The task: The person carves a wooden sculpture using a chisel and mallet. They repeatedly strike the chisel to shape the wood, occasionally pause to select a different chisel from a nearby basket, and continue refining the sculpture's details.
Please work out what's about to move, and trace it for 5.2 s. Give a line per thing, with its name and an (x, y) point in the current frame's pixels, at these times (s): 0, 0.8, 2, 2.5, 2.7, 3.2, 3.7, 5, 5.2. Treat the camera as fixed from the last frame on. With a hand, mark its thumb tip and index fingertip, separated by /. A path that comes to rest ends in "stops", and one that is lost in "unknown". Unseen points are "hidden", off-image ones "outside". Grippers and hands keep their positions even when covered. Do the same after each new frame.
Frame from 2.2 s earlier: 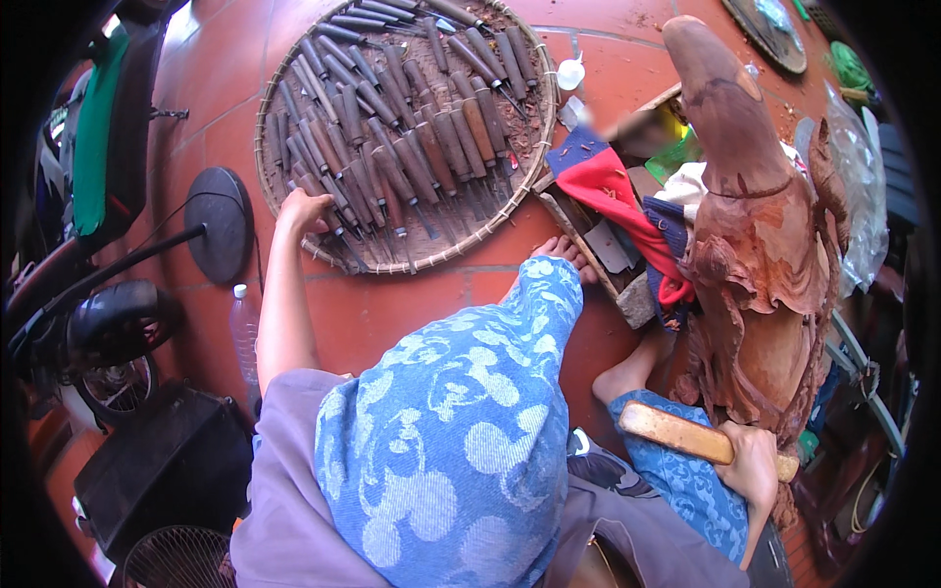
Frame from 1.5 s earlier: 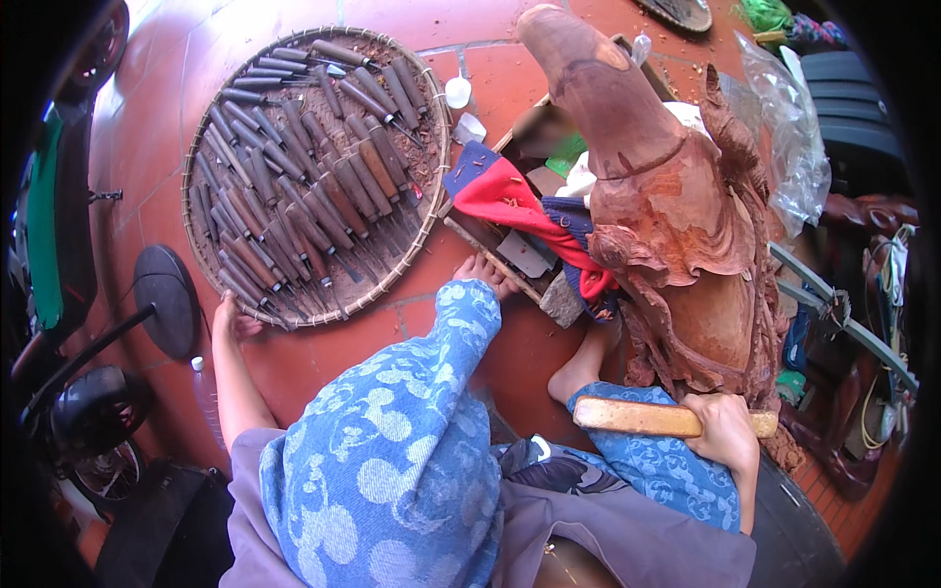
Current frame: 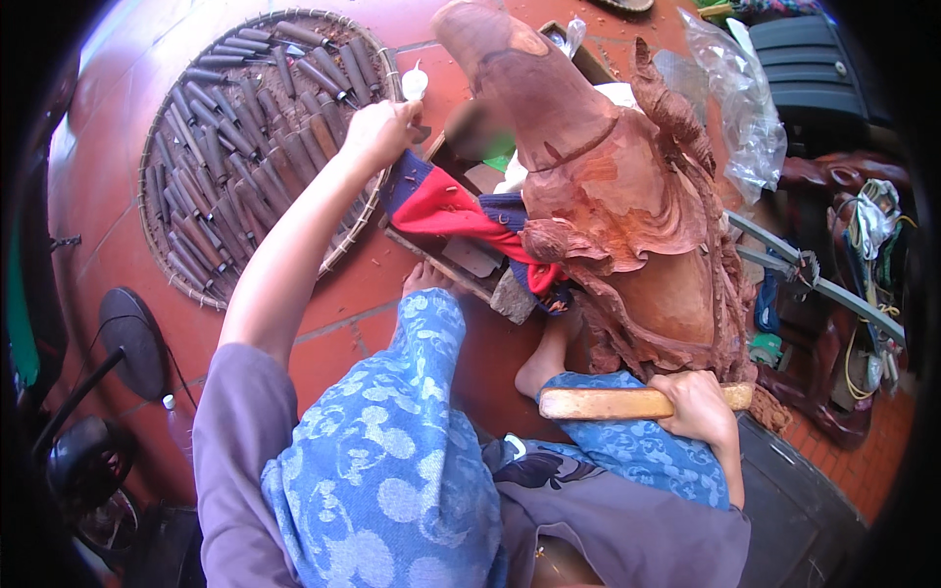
small pale sandpaper scrap: (416, 129) hidden (435, 236) stops
left hand: (416, 131)/(409, 120) (448, 229)/(435, 215) (459, 327)/(471, 304) (458, 303)/(465, 276) (458, 303)/(465, 276) (459, 305)/(464, 280) (458, 320)/(458, 305) (461, 299)/(461, 280) (469, 301)/(473, 280)

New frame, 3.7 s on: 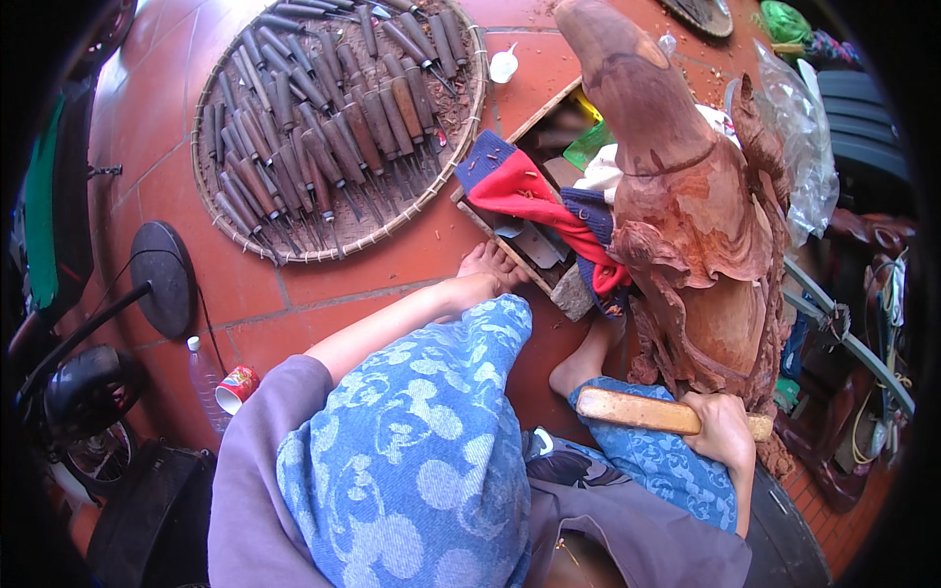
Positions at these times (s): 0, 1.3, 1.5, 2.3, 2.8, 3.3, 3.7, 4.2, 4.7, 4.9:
left hand: (512, 307)/(512, 291) (515, 284)/(517, 265) (523, 287)/(529, 267) (521, 286)/(525, 265) (488, 259)/(495, 243) (498, 268)/(505, 253) (500, 280)/(507, 261) (500, 316)/(507, 308) (403, 94)/(391, 106) (429, 137)/(417, 145)

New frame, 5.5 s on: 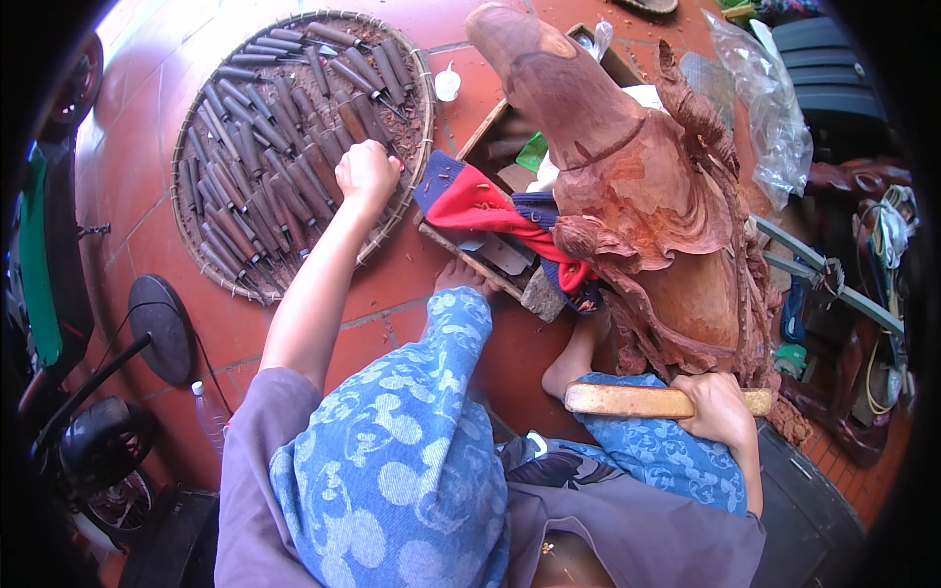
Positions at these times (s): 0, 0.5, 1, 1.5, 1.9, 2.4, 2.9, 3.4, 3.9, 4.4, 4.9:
wood-handled chisel: hidden hidden (341, 162) (328, 136) (319, 89) stops
left hand: (392, 159)/(375, 162) (401, 129)/(392, 140) (374, 192)/(362, 202) (335, 161)/(340, 161) (315, 100)/(315, 105) (286, 164)/(285, 173) (344, 209)/(341, 217) (310, 216)/(309, 225) (428, 283)/(416, 296) (467, 322)/(453, 314) (466, 321)/(450, 321)

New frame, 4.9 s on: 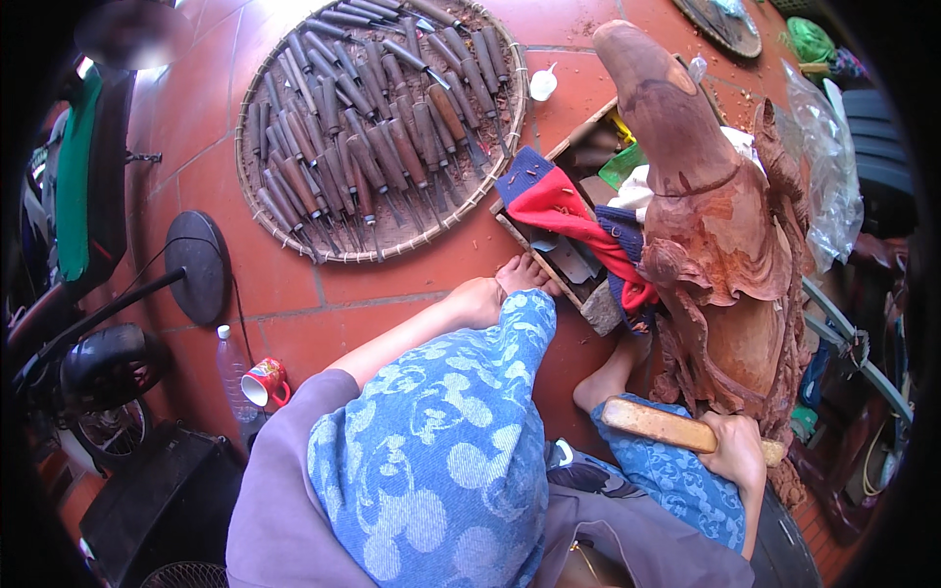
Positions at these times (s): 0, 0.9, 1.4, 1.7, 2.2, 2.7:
left hand: (514, 320)/(497, 317) (514, 319)/(507, 310) (512, 319)/(505, 312) (515, 319)/(503, 312) (520, 318)/(505, 308) (443, 190)/(433, 192)

